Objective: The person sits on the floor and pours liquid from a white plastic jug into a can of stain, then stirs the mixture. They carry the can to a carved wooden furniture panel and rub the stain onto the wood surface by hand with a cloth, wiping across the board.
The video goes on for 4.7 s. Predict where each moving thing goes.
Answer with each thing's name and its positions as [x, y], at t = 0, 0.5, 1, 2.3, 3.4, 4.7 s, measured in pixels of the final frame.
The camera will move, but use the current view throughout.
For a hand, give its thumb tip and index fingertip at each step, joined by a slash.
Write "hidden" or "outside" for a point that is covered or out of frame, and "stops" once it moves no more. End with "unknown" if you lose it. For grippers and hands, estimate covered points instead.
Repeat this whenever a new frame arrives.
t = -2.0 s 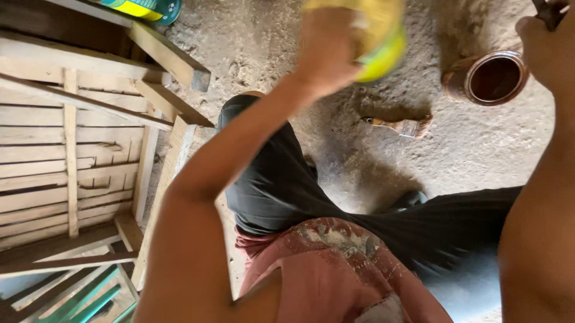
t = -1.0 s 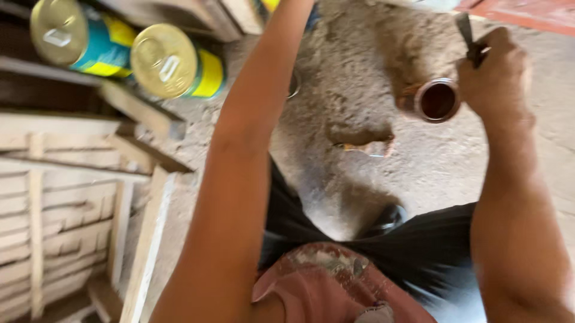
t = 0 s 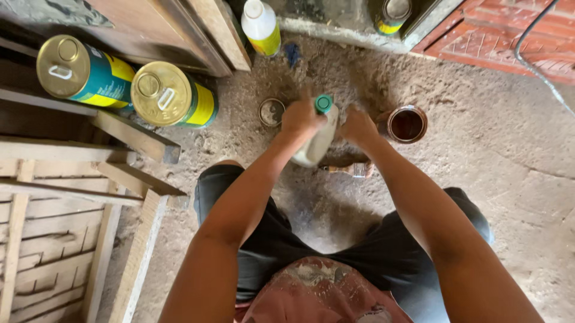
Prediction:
white plastic jug: [316, 136] [318, 124] [315, 108] [456, 142] [477, 179] [472, 177]
green jug cap: [323, 103] [313, 86] [298, 81] [408, 114] [391, 99] [388, 104]
left hand: [323, 119]/[307, 86] [311, 95]/[306, 74] [299, 88]/[300, 73] [406, 137]/[420, 97] [399, 107]/[398, 86] [400, 114]/[391, 99]
right hand: [347, 125]/[351, 111] [321, 154]/[332, 119] [311, 145]/[328, 115] [446, 170]/[484, 130] [450, 192]/[463, 148] [451, 195]/[464, 150]

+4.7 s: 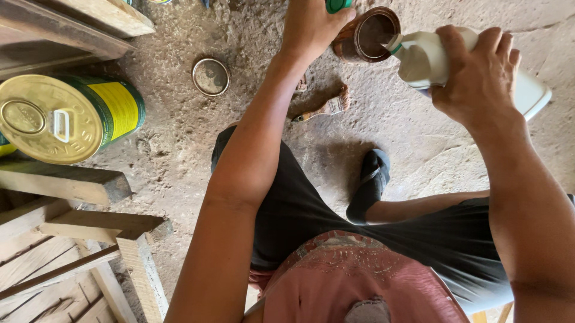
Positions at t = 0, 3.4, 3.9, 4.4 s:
small open can of brown stain: [369, 36] [347, 39] [343, 34] [352, 40]
narrow metal scraper: [302, 83] [302, 83] outside hidden
left hand: [355, 14]/outside outside outside [215, 22]/[181, 12]
right hand: [437, 93]/[443, 35] [337, 22]/outside [352, 23]/outside [360, 32]/outside

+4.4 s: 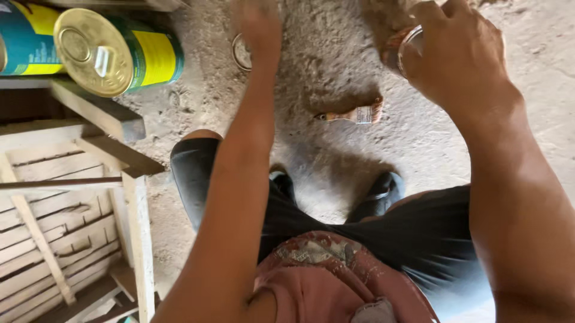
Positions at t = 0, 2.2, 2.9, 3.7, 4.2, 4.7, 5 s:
small open can of brown stain: [404, 51] [424, 46] [424, 46] [424, 46] [428, 45] [425, 48] [432, 87]
wooden-handled paintbrush: [354, 115] [343, 105] [379, 45] [428, 9] [479, 39] [466, 48] [570, 124]
small round metal lid: [243, 52] hidden [276, 38] [98, 59] stops
right hand: [407, 46]/[410, 6] [361, 114]/[363, 102] [410, 39]/[409, 34] [455, 21]/[460, 13] [463, 39]/[477, 23] [443, 53]/[449, 35] [500, 116]/[521, 96]

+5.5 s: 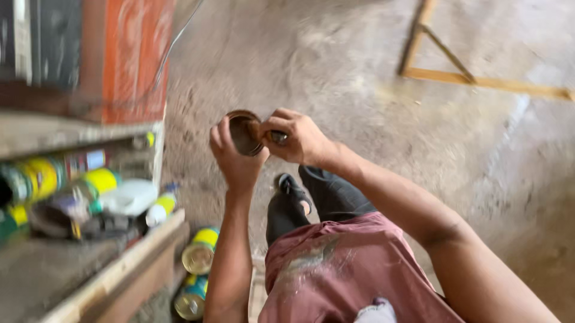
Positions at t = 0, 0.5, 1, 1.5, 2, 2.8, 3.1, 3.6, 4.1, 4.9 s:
small open can of brown stain: [243, 133] [431, 131] outside outside outside outside outside outside outside hidden
wooden-handled paintbrush: [268, 134] [538, 182] outside outside outside outside outside outside outside hidden
left hand: [263, 144]/[226, 120] [448, 160]/[491, 109] outside outside outside outside outside outside unknown
right hand: [273, 140]/[268, 131] [551, 196]/[556, 186] outside outside outside outside outside outside outside unknown

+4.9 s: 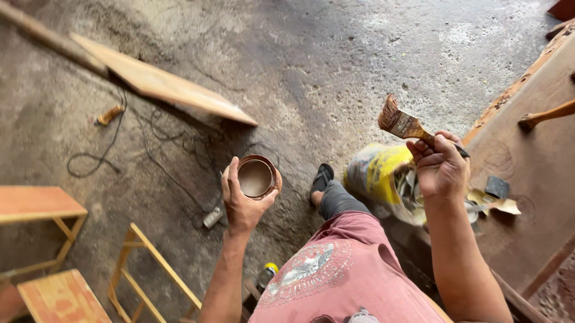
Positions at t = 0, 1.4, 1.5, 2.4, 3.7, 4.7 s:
small open can of brown stain: [255, 177] outside outside outside [510, 275] [528, 277]
wooden-handled paintbrush: [413, 128] outside outside [527, 173] [524, 282] [545, 279]
left hand: [274, 192]/[233, 159] outside outside [538, 47]/outside [474, 253]/[529, 289] [563, 111]/[560, 105]
right hand: [444, 134]/[447, 128] outside outside [434, 202]/[439, 204] [460, 256]/[456, 263] [457, 190]/[460, 206]

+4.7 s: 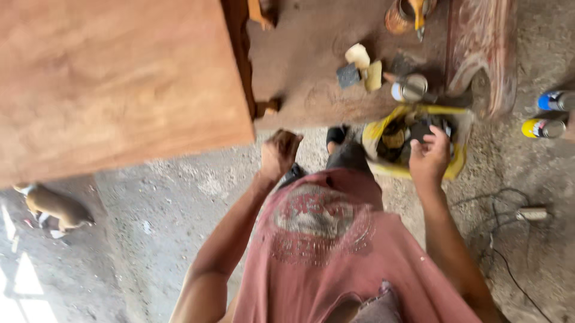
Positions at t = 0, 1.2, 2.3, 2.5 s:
left hand: [299, 138]/[293, 144] [299, 171]/[298, 168] [479, 249]/[478, 245] [553, 263]/[557, 261]
right hand: [406, 130]/[421, 117] [428, 203]/[440, 196] [521, 320]/[535, 318] [574, 313]/outside

